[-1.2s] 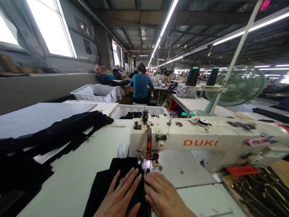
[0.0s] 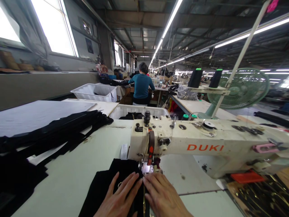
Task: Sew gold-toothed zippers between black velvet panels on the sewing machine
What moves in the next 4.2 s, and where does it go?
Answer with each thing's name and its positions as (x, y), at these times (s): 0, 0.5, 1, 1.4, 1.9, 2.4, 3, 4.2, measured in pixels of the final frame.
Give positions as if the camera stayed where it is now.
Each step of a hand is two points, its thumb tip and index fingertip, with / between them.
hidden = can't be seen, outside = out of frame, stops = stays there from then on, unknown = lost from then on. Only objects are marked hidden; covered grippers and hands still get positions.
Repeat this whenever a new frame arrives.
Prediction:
black velvet panel with leather strap and gold ring: (114, 192) (115, 189) (114, 186) (114, 185) (115, 187) outside (111, 205) outside
gold-toothed black zipper: (144, 199) (144, 196) (144, 194) (144, 193) (144, 195) outside outside outside
left hand: (127, 203)/(142, 181) (126, 200)/(142, 179) (127, 196)/(144, 175) (128, 192)/(145, 175) (131, 190)/(144, 171) outside outside/(126, 205) outside
right hand: (143, 190)/(142, 179) (142, 188)/(142, 176) (144, 183)/(141, 170) (147, 182)/(141, 171) (149, 181)/(141, 170) outside outside outside

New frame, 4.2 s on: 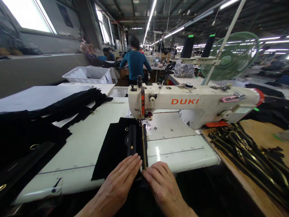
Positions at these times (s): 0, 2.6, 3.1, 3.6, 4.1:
black velvet panel with leather strap and gold ring: (118, 148) hidden (122, 136) (120, 138) (120, 131)
gold-toothed black zipper: (145, 153) (143, 128) (144, 141) (144, 141) (143, 136)
right hand: (147, 178)/(141, 173) (145, 125)/(142, 118) (148, 125)/(144, 122) (144, 120)/(143, 116) (149, 132)/(141, 125)

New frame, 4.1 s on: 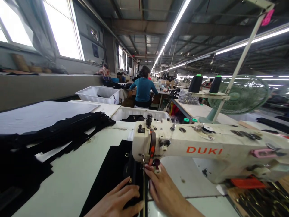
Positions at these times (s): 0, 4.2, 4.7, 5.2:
black velvet panel with leather strap and gold ring: (115, 179) (172, 193) stops
gold-toothed black zipper: (144, 190) (143, 196) (145, 194) (143, 197)
left hand: (135, 209)/(149, 206) (132, 203)/(141, 184) (135, 195)/(143, 177) (131, 201)/(143, 182)
right hand: (153, 183)/(143, 169) (150, 203)/(137, 186) (150, 197)/(141, 185) (148, 202)/(139, 191)

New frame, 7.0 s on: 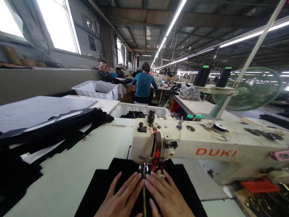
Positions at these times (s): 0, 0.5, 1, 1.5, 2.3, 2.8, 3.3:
black velvet panel with leather strap and gold ring: (174, 192) (173, 188) (173, 187) (173, 188) outside outside outside
gold-toothed black zipper: (144, 196) (145, 193) (145, 193) (145, 193) outside outside outside
plain black velvet panel: (112, 192) (114, 188) (113, 188) (113, 189) outside outside outside
left hand: (137, 204)/(145, 181) (137, 200)/(146, 177) (137, 200)/(146, 176) (137, 199)/(146, 177) outside/(148, 208) outside outside
right hand: (150, 195)/(143, 182) (152, 188)/(143, 175) (152, 188)/(146, 176) (152, 188)/(144, 176) outside/(145, 196) outside outside

